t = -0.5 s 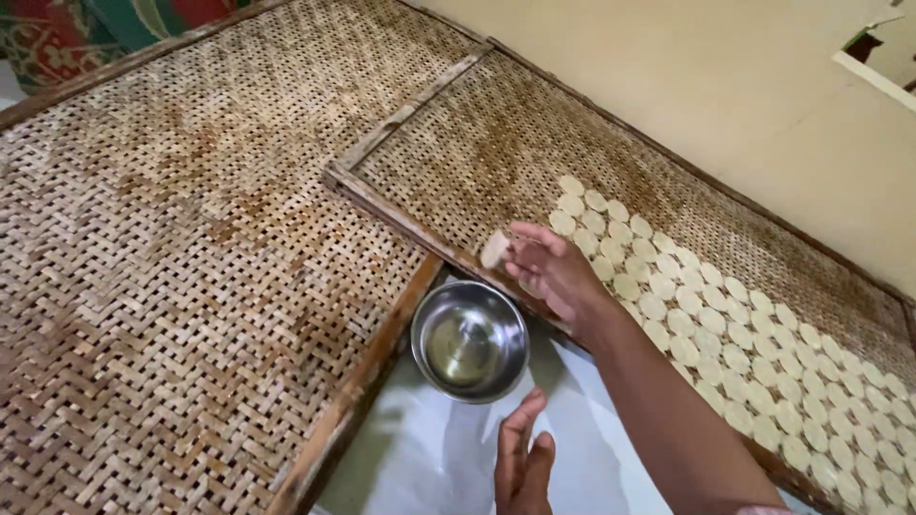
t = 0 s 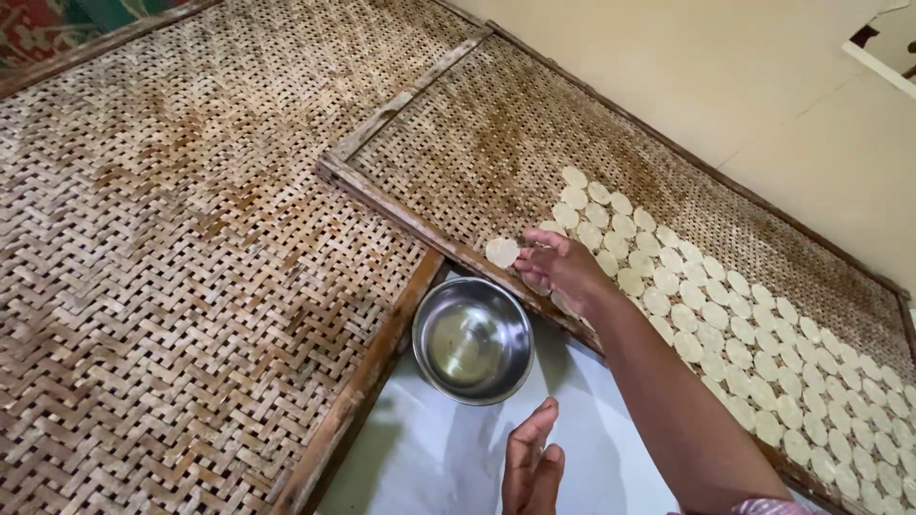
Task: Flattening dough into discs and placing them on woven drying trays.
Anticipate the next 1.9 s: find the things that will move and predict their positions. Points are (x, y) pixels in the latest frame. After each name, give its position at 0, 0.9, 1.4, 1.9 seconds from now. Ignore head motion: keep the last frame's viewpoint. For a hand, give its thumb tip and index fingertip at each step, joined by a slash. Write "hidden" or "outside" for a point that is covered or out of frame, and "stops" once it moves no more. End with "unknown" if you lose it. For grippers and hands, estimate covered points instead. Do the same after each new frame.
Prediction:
right hand: (530, 255)/(526, 235) (539, 265)/(530, 241) (545, 273)/(523, 241) (506, 367)/(466, 349)

